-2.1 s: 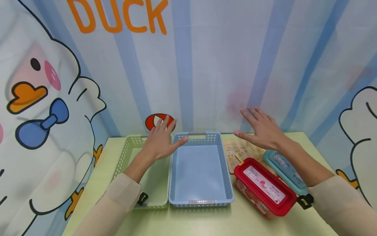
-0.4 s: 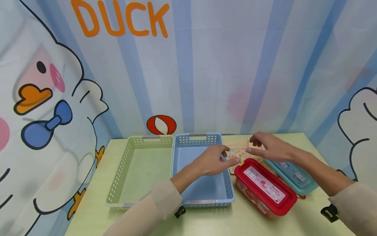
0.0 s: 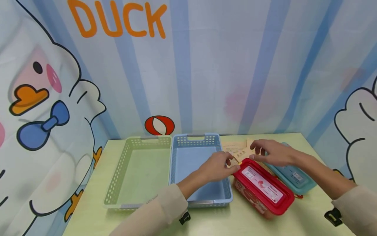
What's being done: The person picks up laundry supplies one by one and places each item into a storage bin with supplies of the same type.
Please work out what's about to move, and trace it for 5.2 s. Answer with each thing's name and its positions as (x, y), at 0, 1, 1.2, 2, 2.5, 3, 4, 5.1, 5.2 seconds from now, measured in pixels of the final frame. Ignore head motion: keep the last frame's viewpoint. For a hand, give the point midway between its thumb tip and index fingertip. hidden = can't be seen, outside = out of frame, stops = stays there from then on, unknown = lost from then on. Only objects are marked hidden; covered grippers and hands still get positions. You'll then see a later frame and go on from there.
red laundry pod box: (263, 188) (263, 188) (262, 188) (262, 188) (263, 188) (263, 187) (253, 161) (223, 135) (219, 134)
left hand: (233, 160) (235, 166) (236, 166) (235, 166) (235, 166) (235, 166) (225, 145) (199, 122) (195, 122)
right hand: (245, 153) (254, 168) (254, 169) (258, 170) (266, 179) (268, 178) (265, 151) (240, 125) (237, 125)

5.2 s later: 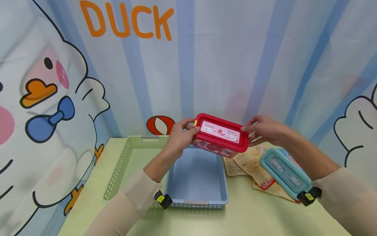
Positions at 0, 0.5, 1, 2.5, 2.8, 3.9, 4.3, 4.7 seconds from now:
red laundry pod box: (220, 135) (206, 127) (198, 126) (198, 143) (197, 146) stops
left hand: (197, 123) (184, 117) (176, 119) (179, 136) (178, 138) stops
right hand: (237, 128) (228, 119) (221, 117) (217, 135) (215, 137) (213, 139) stops

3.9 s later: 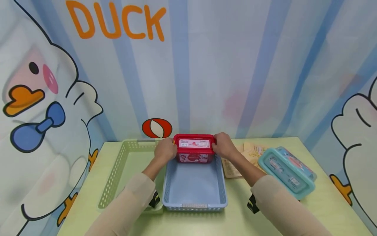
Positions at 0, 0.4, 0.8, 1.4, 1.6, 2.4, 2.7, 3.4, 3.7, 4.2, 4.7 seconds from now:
left hand: (176, 142) (175, 143) (175, 143) (175, 142) (176, 142) (181, 136) (184, 132) (193, 129) unknown
right hand: (210, 140) (210, 140) (210, 140) (210, 139) (210, 138) (208, 135) (210, 133) (218, 134) (221, 133) (225, 132) (235, 132)

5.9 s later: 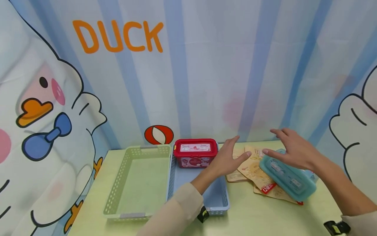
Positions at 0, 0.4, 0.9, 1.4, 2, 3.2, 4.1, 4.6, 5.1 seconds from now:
teal laundry pod box: (288, 175) (288, 175) (288, 175) (282, 172) (286, 173) (277, 165) (267, 158) (262, 152) (255, 146)
left hand: (240, 143) (247, 142) (256, 147) (264, 154) (262, 155) (250, 148) (244, 141) (238, 137) (230, 132)
right hand: (261, 139) (270, 146) (280, 158) (284, 170) (292, 172) (284, 154) (282, 147) (278, 142) (269, 134)

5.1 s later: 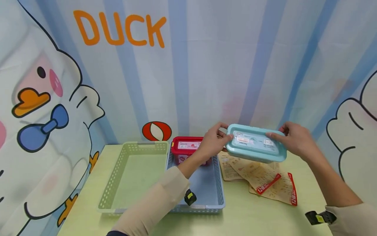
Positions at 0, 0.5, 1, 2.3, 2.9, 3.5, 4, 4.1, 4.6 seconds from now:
teal laundry pod box: (256, 144) (240, 141) (228, 140) (201, 141) (196, 146) (194, 151) (192, 155) (192, 156) (192, 162)
left hand: (229, 131) (214, 130) (204, 129) (179, 130) (173, 136) (172, 142) (171, 145) (171, 147) (171, 152)
right hand: (267, 135) (253, 131) (242, 129) (216, 128) (211, 133) (210, 137) (209, 140) (209, 142) (209, 147)

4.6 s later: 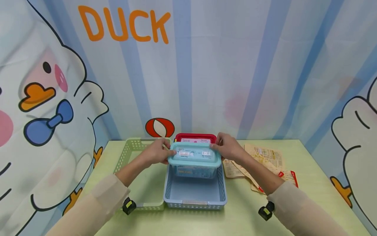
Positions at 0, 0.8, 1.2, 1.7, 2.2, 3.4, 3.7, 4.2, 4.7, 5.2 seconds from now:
teal laundry pod box: (194, 159) (194, 166) stops
left hand: (174, 149) (174, 156) (175, 156) (174, 157) (175, 157) (176, 157) (176, 157) (175, 158) (180, 150) (192, 138)
right hand: (211, 144) (210, 150) (210, 151) (209, 152) (209, 153) (209, 153) (209, 153) (208, 155) (210, 151) (213, 144)

